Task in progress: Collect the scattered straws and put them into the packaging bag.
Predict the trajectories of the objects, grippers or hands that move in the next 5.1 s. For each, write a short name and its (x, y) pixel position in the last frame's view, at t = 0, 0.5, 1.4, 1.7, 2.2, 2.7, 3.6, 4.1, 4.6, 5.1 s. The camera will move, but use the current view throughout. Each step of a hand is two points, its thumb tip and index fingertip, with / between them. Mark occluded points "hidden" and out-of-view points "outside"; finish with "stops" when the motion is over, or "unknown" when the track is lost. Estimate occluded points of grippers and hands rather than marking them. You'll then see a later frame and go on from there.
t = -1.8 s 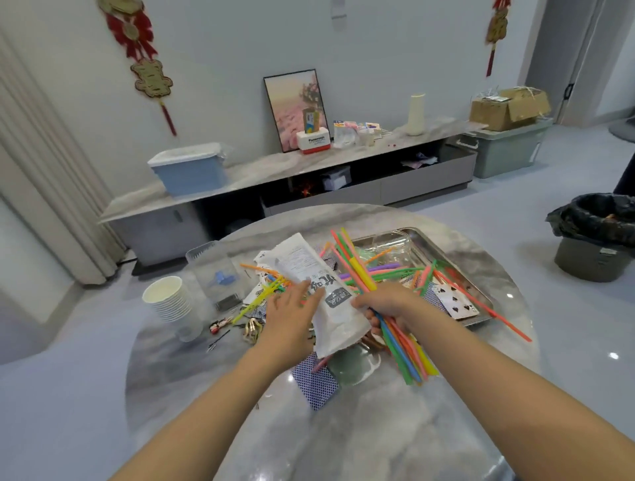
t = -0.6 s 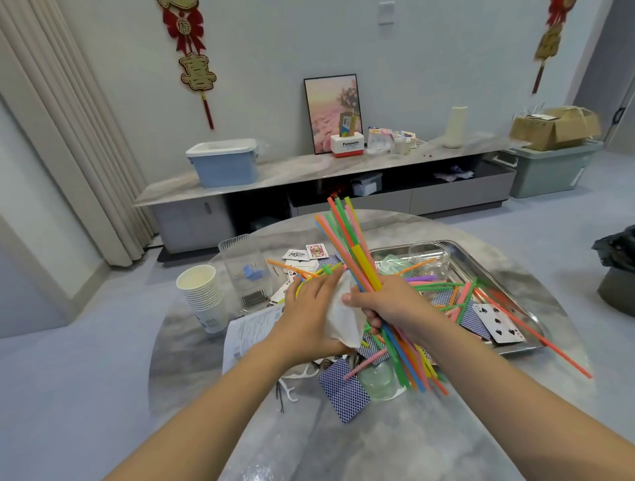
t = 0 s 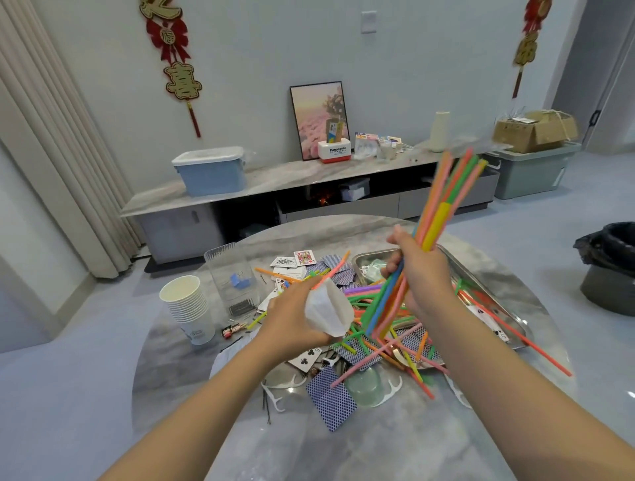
white plastic packaging bag: (288, 327) (295, 333) (295, 330) (297, 332) (294, 330) (287, 322) (282, 324) (254, 332) (261, 334) (247, 331)
bunch of multicolored straws: (419, 248) (415, 260) (425, 246) (441, 235) (414, 263) (370, 270) (345, 300) hidden hidden hidden
bunch of green, pink and purple straws: (365, 292) (365, 292) (365, 292) (365, 292) (365, 292) (365, 292) (365, 292) (365, 292) (365, 292) (350, 254)
left hand: (340, 336)/(322, 272) (354, 339)/(341, 270) (352, 334)/(333, 267) (358, 341)/(337, 272) (357, 329)/(329, 260) (346, 316)/(320, 257) (348, 319)/(313, 253) (315, 325)/(289, 262) (328, 325)/(309, 266) (314, 320)/(295, 268)
right hand: (394, 227)/(385, 240) (401, 237)/(389, 256) (411, 217)/(399, 236) (427, 205)/(413, 225) (395, 239)/(383, 259) (330, 262)/(340, 256) (379, 239)/(345, 240) (368, 365)/(345, 314) (366, 325)/(359, 317) (348, 308)/(346, 287)

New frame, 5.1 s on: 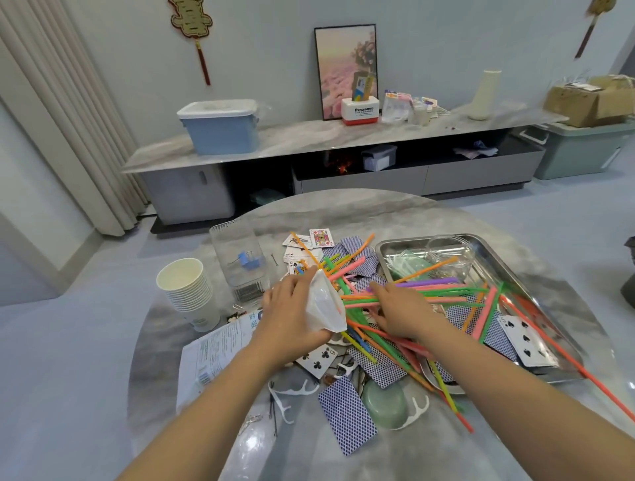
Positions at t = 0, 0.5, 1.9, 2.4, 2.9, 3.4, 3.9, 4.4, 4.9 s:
white plastic packaging bag: (256, 335) (259, 317) (256, 338) (257, 342) (256, 342) (272, 349) (276, 353) (292, 357) (295, 364)
bunch of green, pink and purple straws: (412, 292) (417, 292) hidden hidden hidden hidden hidden hidden outside
left hand: (335, 328)/(315, 263) (329, 307)/(306, 244) (328, 323)/(294, 250) (339, 325)/(304, 255) (339, 321)/(305, 252) (347, 335)/(318, 260) (354, 349)/(328, 265) (371, 367)/(357, 292) (390, 375)/(366, 302)
right hand: (370, 307)/(370, 282) (372, 293)/(370, 284) (418, 313)/(417, 333) (412, 328)/(416, 332) (405, 353)/(412, 346) (418, 360)/(425, 353) (412, 350)/(414, 342) (491, 263)/(478, 288) (508, 249)/(497, 274)

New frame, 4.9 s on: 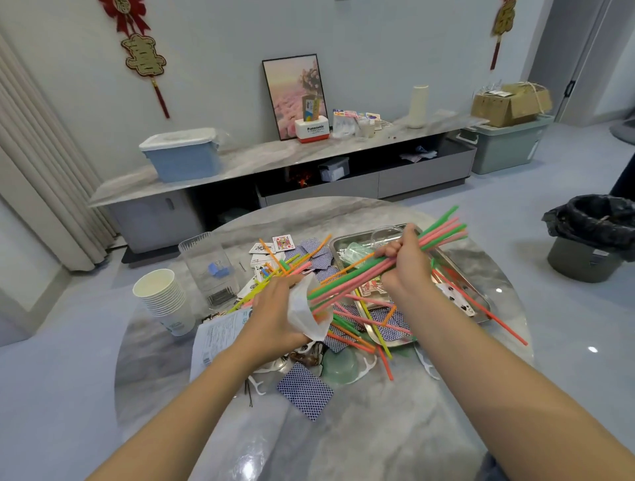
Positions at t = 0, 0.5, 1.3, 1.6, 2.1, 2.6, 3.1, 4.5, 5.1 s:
white plastic packaging bag: (254, 330) (256, 324) (248, 323) (248, 324) (248, 325) (262, 326) (235, 330) (211, 340) (216, 337)
bunch of green, pink and purple straws: (387, 262) (346, 270) (322, 278) (319, 285) (315, 287) hidden hidden hidden hidden
bunch of green, orange and yellow straws: (349, 333) (349, 333) (349, 333) (349, 333) (349, 333) (349, 333) (311, 307) (278, 328) (263, 330)
left hand: (328, 326)/(308, 276) (324, 314)/(302, 265) (317, 307)/(293, 258) (321, 305)/(292, 258) (316, 304)/(292, 257) (331, 317)/(313, 257) (303, 323)/(288, 265) (276, 329)/(258, 266) (284, 326)/(262, 262)
right hand: (407, 222)/(400, 241) (302, 265)/(305, 259) (326, 261)/(312, 252) (338, 253)/(347, 228) (324, 269)/(315, 254) (357, 306)/(360, 293) (316, 337)/(324, 310) (333, 284)/(342, 306) (329, 299)/(336, 309)

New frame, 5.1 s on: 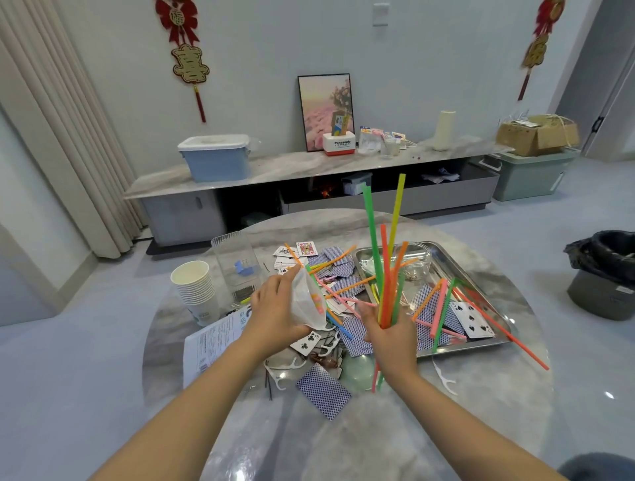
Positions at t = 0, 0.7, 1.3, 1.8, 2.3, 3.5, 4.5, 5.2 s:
white plastic packaging bag: (248, 327) (251, 324) (256, 327) (259, 326) (264, 327) (273, 328) (321, 304) (330, 302)
bunch of green, orange and yellow straws: (385, 288) (382, 298) (391, 310) (405, 305) (446, 268) (386, 277) hidden hidden
bunch of pink, green, orange and blue straws: (440, 310) (440, 310) (440, 310) (440, 310) (440, 310) (440, 310) (448, 300) (445, 301)
left hand: (310, 324)/(296, 262) (313, 323)/(300, 262) (322, 325)/(300, 263) (325, 327)/(308, 267) (321, 331)/(312, 271) (343, 324)/(323, 268) (384, 305)/(370, 251) (395, 301)/(378, 249)
right hand: (359, 302)/(363, 313) (358, 305)/(361, 316) (365, 300)/(368, 318) (379, 289)/(370, 314) (415, 259)/(401, 277) (383, 262)/(380, 248) (414, 273)/(416, 266) (435, 297)/(434, 302)

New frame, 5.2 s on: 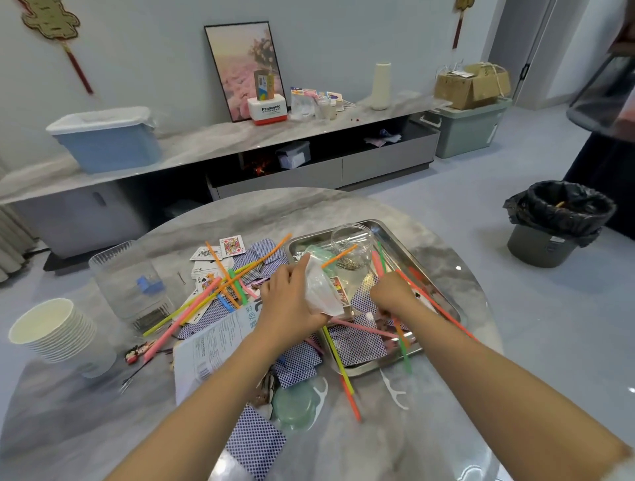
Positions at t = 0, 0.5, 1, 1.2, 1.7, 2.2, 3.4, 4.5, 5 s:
white plastic packaging bag: (250, 327) (258, 330) (213, 352) (182, 380) (162, 379) (140, 391) (119, 396) (145, 405) (154, 405)
bunch of pink, green, orange and blue straws: (391, 296) (419, 295) (366, 308) (344, 318) (331, 318) (294, 308) (256, 312) (307, 322) (316, 352)
left hand: (331, 311)/(305, 249) (341, 318)/(315, 253) (286, 339)/(264, 264) (265, 355)/(241, 281) (248, 347)/(221, 280) (230, 357)/(207, 286) (210, 353)/(182, 291) (239, 365)/(207, 296) (245, 368)/(218, 295)
right hand: (380, 291)/(379, 296) (425, 306)/(426, 303) (342, 305)/(349, 306) (313, 338)/(335, 328) (318, 331)/(333, 330) (292, 319)/(299, 316) (240, 325)/(259, 318) (277, 336)/(290, 352) (289, 348)/(300, 353)

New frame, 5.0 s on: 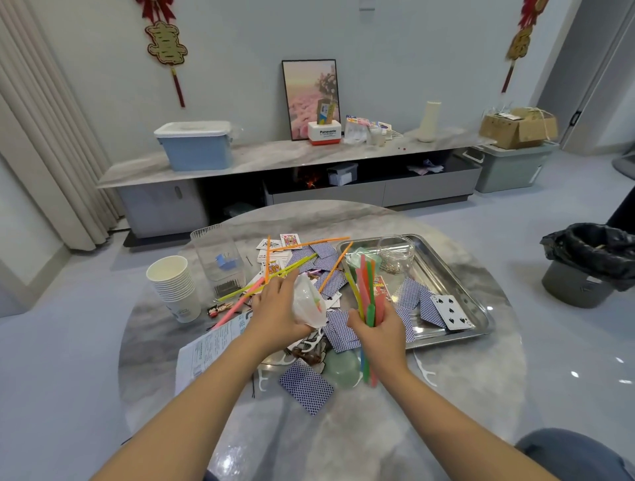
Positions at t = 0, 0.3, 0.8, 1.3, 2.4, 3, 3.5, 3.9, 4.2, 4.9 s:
white plastic packaging bag: (246, 335) (252, 330) (262, 326) (268, 312) (270, 319) (272, 323) (273, 316) (270, 306) (261, 307) (262, 311)
bunch of pink, green, orange and blue straws: (369, 317) (380, 311) (408, 262) (392, 268) (384, 257) (370, 264) (356, 245) (346, 242) (345, 242) (332, 267)
left hand: (312, 322)/(297, 265) (317, 321)/(297, 262) (316, 330)/(312, 276) (326, 320)/(313, 255) (326, 318)/(320, 255) (328, 327)/(326, 256) (333, 309)/(320, 251) (320, 285)/(317, 253) (316, 276)/(316, 255) (321, 297)/(308, 246)
right hand: (349, 310)/(358, 314) (359, 291)/(361, 305) (406, 240)/(401, 252) (395, 244)/(389, 253) (362, 244)/(355, 256) (326, 273)/(326, 278) (313, 251)/(308, 240) (312, 241)/(312, 230) (315, 249)/(317, 229) (339, 236)/(324, 230)

